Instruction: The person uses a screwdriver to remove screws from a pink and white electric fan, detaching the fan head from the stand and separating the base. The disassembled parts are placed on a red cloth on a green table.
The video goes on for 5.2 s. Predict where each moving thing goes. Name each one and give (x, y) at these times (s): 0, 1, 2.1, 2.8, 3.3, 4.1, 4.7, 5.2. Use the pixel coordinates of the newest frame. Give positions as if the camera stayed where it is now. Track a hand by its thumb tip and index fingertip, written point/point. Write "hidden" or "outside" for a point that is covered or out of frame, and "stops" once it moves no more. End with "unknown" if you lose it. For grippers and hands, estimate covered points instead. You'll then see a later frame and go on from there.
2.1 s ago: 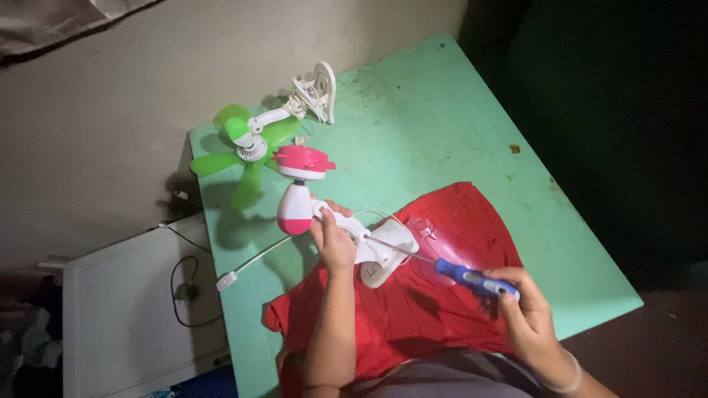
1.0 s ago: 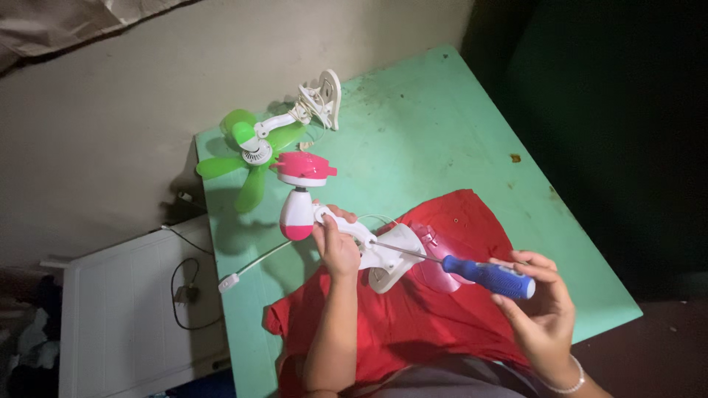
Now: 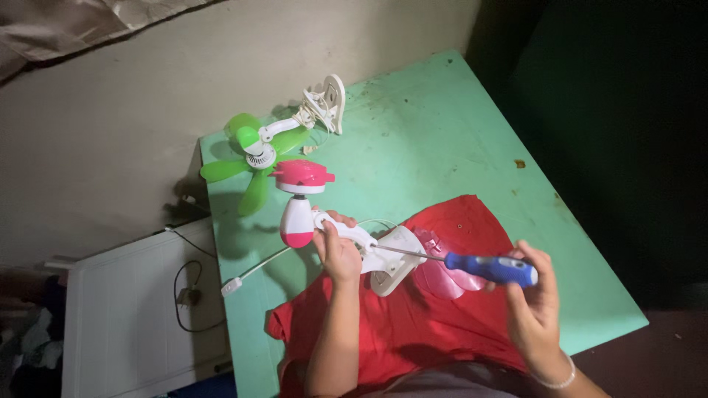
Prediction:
pink and white electric fan: (345, 231) (343, 232) (336, 233) (335, 233) stops
blue-handled screwdriver: (454, 261) (451, 269) (452, 264) (453, 264) (450, 269) (449, 267) (448, 275) (450, 276)
left hand: (326, 225)/(317, 207) (323, 225)/(315, 208) (315, 230)/(307, 213) (314, 231)/(306, 213) (312, 232)/(303, 213) (310, 233)/(302, 214) (304, 236)/(295, 217) (302, 238)/(295, 218)
right hand: (507, 281)/(524, 237) (491, 302)/(510, 254) (494, 290)/(515, 244) (503, 287)/(510, 261) (511, 291)/(513, 263) (498, 307)/(511, 265) (509, 315)/(500, 275) (494, 310)/(496, 280)

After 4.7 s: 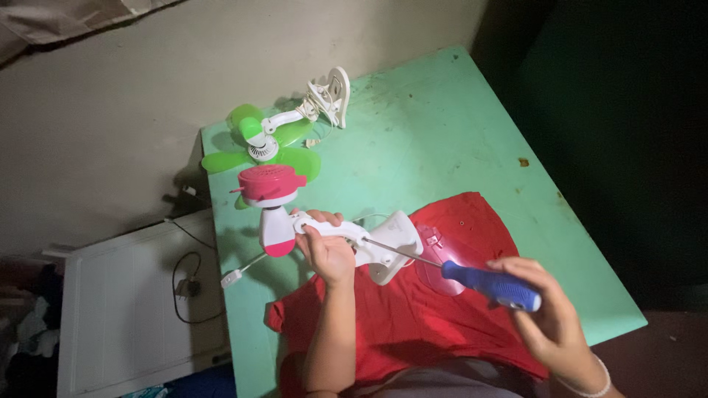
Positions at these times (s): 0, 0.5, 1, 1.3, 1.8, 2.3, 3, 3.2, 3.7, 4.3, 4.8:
pink and white electric fan: (331, 229) (332, 229) (333, 239) (333, 248) (351, 251) (367, 250) (365, 247) (358, 252) (364, 256) (377, 236) (373, 230)
blue-handled screwdriver: (451, 270) (453, 271) (500, 216) (464, 227) stops
left hand: (306, 229)/(297, 210) (304, 232)/(297, 211) (281, 229)/(298, 212) (283, 227)/(305, 216) (307, 225)/(332, 221) (340, 210)/(365, 219) (343, 217)/(373, 238) (329, 226)/(364, 245) (326, 238)/(375, 263) (368, 221)/(366, 209) (379, 234)/(357, 204)
right hand: (510, 310)/(503, 270) (496, 305)/(499, 275) (517, 255)/(529, 252) (477, 261)/(478, 254) (391, 301)/(392, 256) (391, 296)/(385, 274) (402, 300)/(397, 276) (401, 302)/(393, 275) (399, 288)/(389, 276) (405, 280)/(400, 266) (394, 273)/(393, 257)

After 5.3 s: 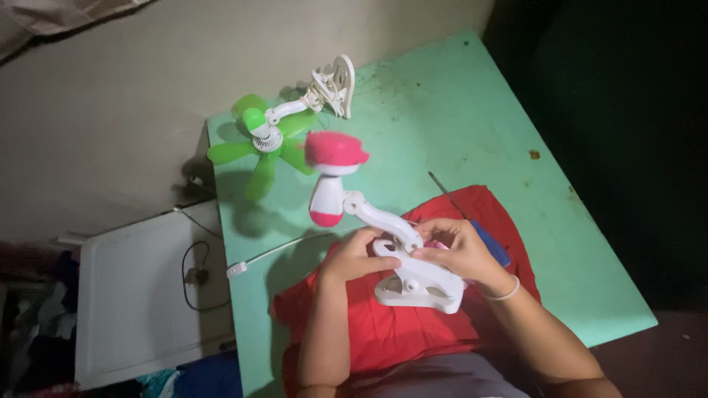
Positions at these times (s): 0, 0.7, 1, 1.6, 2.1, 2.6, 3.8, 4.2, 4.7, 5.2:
pink and white electric fan: (378, 218) (347, 255) (350, 259) (350, 262) (379, 278) (390, 274) (339, 251) (345, 251) stops
blue-handled screwdriver: (467, 218) (467, 218) (467, 218) (467, 218) (467, 218) (467, 218) (506, 283) (502, 289) (493, 292) (492, 290)
left hand: (398, 265)/(404, 236) (374, 272)/(386, 249) (384, 273)/(388, 254) (380, 255)/(374, 239) (383, 246)/(389, 233) (386, 247)/(393, 234) (373, 232)/(364, 208) (376, 232)/(369, 210) stops
right hand: (415, 255)/(413, 237) (395, 271)/(399, 249) (395, 270)/(394, 251) (471, 253)/(473, 241) (407, 239)/(388, 238) (415, 242)/(405, 244) (565, 327)/(586, 292) (557, 334)/(579, 304) (541, 343)/(567, 314) (541, 339)/(566, 311)

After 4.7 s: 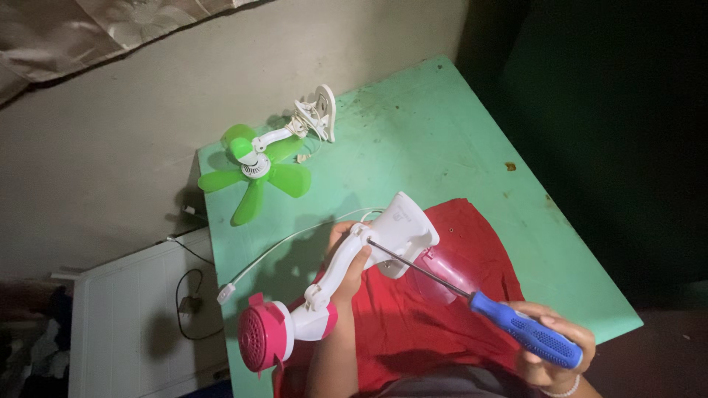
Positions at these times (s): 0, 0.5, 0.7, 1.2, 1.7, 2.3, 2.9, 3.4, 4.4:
blue-handled screwdriver: (476, 300) (475, 298) (473, 298) (469, 293) (464, 283) (464, 269) (470, 256) (481, 257) (477, 257)
right hand: (527, 349)/(550, 319) (528, 345)/(549, 316) (523, 347)/(546, 318) (518, 338)/(539, 312) (534, 334)/(532, 300) (539, 293)/(536, 261) (545, 287)/(561, 251) (552, 274)/(571, 253) (565, 270)/(566, 239)

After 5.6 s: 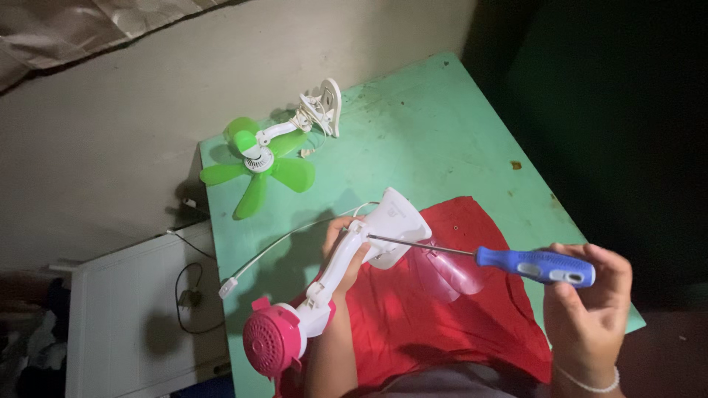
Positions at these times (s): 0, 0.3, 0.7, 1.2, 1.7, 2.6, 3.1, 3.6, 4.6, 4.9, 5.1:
blue-handled screwdriver: (480, 256) (479, 243) (478, 245) (475, 240) (471, 243) (478, 239) (474, 249) (475, 253) stops
right hand: (558, 284)/(575, 265) (561, 272)/(578, 226) (555, 270)/(574, 227) (551, 262)/(569, 219) (553, 267)/(568, 233) (542, 244)/(564, 218) (553, 252)/(542, 249) (553, 260)/(549, 246) (551, 266)/(549, 251) stops

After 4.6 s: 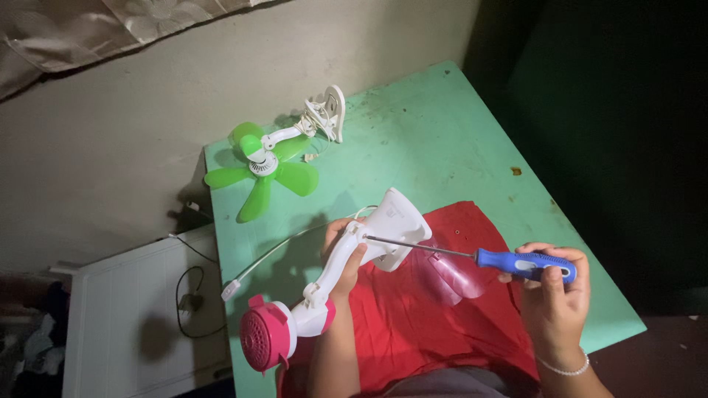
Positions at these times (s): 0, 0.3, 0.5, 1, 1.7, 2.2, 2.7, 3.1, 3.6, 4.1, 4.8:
blue-handled screwdriver: (477, 256) (478, 258) (476, 257) (466, 267) (465, 248) (470, 242) (470, 244) (474, 243) (478, 243) (475, 246) (482, 258)
right hand: (551, 267)/(549, 253) (553, 268)/(551, 253) (552, 267)/(549, 252) (529, 290)/(541, 274) (526, 282)/(554, 229) (548, 269)/(559, 231) (554, 271)/(566, 241) (562, 265)/(566, 238) (565, 264)/(572, 238) (559, 267)/(573, 248) (564, 264)/(550, 253)

